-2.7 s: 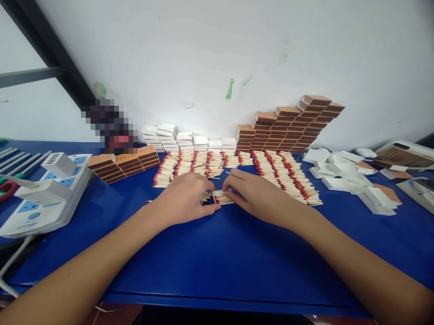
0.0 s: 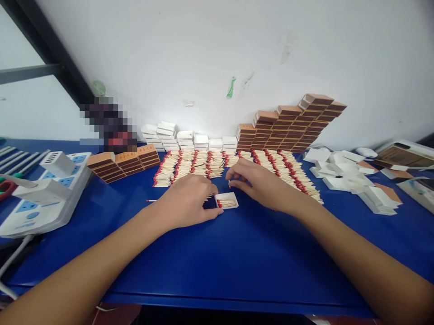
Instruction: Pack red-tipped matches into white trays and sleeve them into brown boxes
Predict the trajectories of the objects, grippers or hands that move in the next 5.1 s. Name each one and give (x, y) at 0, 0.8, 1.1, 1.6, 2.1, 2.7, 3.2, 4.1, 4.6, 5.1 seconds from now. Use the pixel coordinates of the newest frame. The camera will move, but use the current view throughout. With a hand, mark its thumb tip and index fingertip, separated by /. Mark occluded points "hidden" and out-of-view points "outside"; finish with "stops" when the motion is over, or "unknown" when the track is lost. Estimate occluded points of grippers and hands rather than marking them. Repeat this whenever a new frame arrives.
pinch of red-tipped matches: (229, 182) (214, 179) (215, 178) (214, 178) (215, 179) (220, 179) (216, 178) (217, 180) (223, 183) (220, 178)
right hand: (231, 183)/(229, 186) (218, 178)/(217, 179) (223, 177)/(225, 182) (220, 184)/(219, 187) (218, 177)/(219, 180) (225, 177)/(227, 182) (223, 177)/(220, 182) (222, 178)/(223, 181) (225, 181)/(228, 186) (225, 176)/(225, 178)

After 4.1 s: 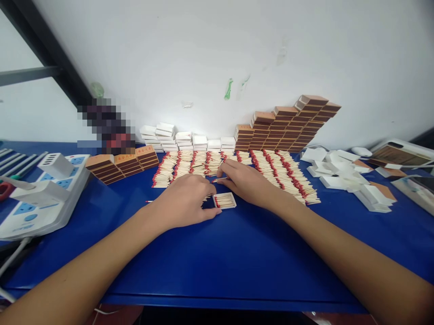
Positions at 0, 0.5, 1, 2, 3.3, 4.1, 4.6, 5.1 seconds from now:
pinch of red-tipped matches: (216, 181) (222, 183) (219, 178) (220, 191) hidden hidden hidden hidden
pinch of red-tipped matches: hidden hidden hidden hidden (229, 169) (228, 169) (221, 189) (222, 192)
left hand: (219, 209)/(209, 204) (217, 204)/(210, 196) (217, 205)/(211, 196) (215, 201)/(207, 194) (216, 203)/(211, 196) stops
right hand: (221, 178)/(222, 181) (224, 181)/(227, 186) (224, 176)/(224, 178) (224, 187)/(227, 190) (234, 168)/(234, 171) (233, 167)/(233, 171) (227, 187)/(230, 191) (227, 191)/(230, 194)

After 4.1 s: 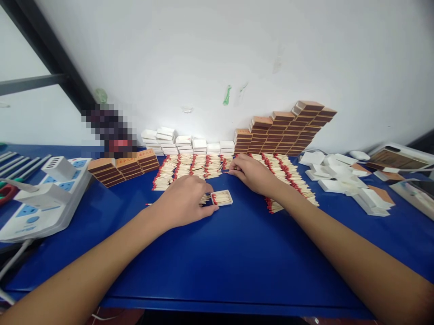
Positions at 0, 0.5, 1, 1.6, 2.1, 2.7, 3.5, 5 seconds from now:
pinch of red-tipped matches: (227, 172) (220, 192) (221, 195) hidden hidden hidden hidden hidden
pinch of red-tipped matches: hidden hidden hidden hidden (227, 170) (228, 173) (218, 193) hidden
right hand: (232, 170)/(232, 173) (226, 189)/(229, 193) (226, 194)/(229, 196) (232, 170)/(228, 170) (233, 170)/(230, 172) (233, 171)/(233, 176) (223, 191)/(224, 196) (242, 170)/(246, 173)

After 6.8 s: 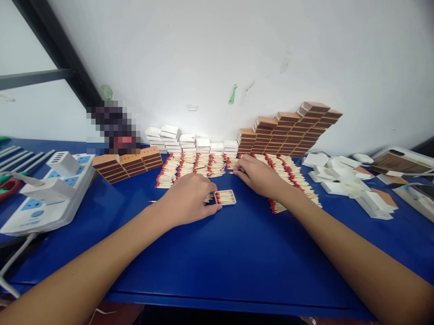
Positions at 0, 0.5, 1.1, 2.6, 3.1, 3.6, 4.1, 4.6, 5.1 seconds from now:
pinch of red-tipped matches: (232, 172) (235, 177) (223, 193) hidden hidden hidden hidden hidden hidden
pinch of red-tipped matches: hidden hidden hidden (220, 175) (226, 179) (231, 183) (231, 184) (224, 193) hidden
right hand: (237, 171)/(237, 174) (238, 174)/(240, 179) (234, 193)/(230, 199) (224, 175)/(225, 177) (232, 178)/(234, 181) (237, 182)/(239, 185) (234, 182)/(238, 186) (229, 195)/(230, 198) (224, 183)/(222, 184)

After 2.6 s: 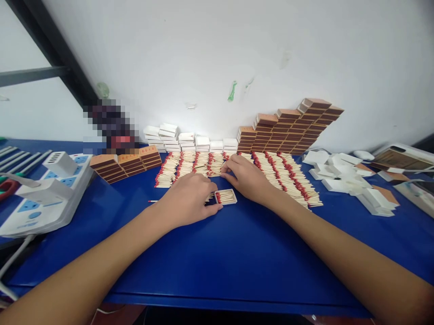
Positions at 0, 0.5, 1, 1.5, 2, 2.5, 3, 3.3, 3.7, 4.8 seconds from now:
pinch of red-tipped matches: (220, 174) (226, 178) (231, 182) (231, 183) (223, 192) hidden hidden hidden hidden hidden
pinch of red-tipped matches: hidden hidden hidden hidden hidden hidden (218, 176) (224, 175) (230, 180) (223, 188)
right hand: (223, 174)/(224, 176) (232, 177)/(233, 180) (236, 180)/(239, 183) (234, 181)/(238, 184) (229, 194)/(230, 197) (224, 182)/(222, 183) (222, 175)/(223, 177) (227, 173)/(230, 176) (234, 178)/(237, 180) (233, 191)/(235, 196)

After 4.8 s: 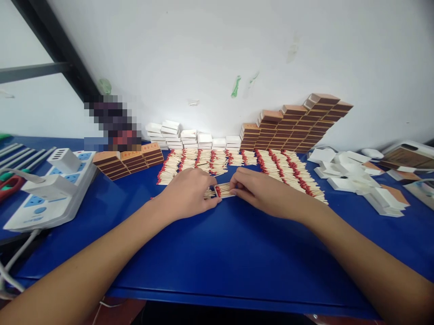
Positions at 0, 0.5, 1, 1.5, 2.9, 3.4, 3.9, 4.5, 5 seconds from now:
white matchbox tray: (225, 190) (225, 191) (225, 193) (227, 193) (228, 190) (231, 178) (231, 180) (228, 184) hidden
brown matchbox sleeve: (271, 115) (271, 115) (271, 115) (271, 115) (270, 106) (255, 174) (251, 180) (240, 184) (230, 193)
left hand: (219, 198)/(214, 191) (219, 199)/(214, 191) (218, 198)/(213, 193) (219, 200)/(215, 193) (220, 196)/(217, 190) (222, 186)/(220, 175) (222, 188)/(221, 177) (228, 195)/(228, 178) (234, 207)/(220, 191)
right hand: (235, 188)/(238, 193) (230, 190)/(231, 193) (226, 188)/(227, 190) (235, 171)/(237, 175) (269, 120)/(265, 108) (257, 182)/(248, 170) (254, 187)/(245, 177) (246, 191)/(235, 178) (242, 199)/(220, 183)

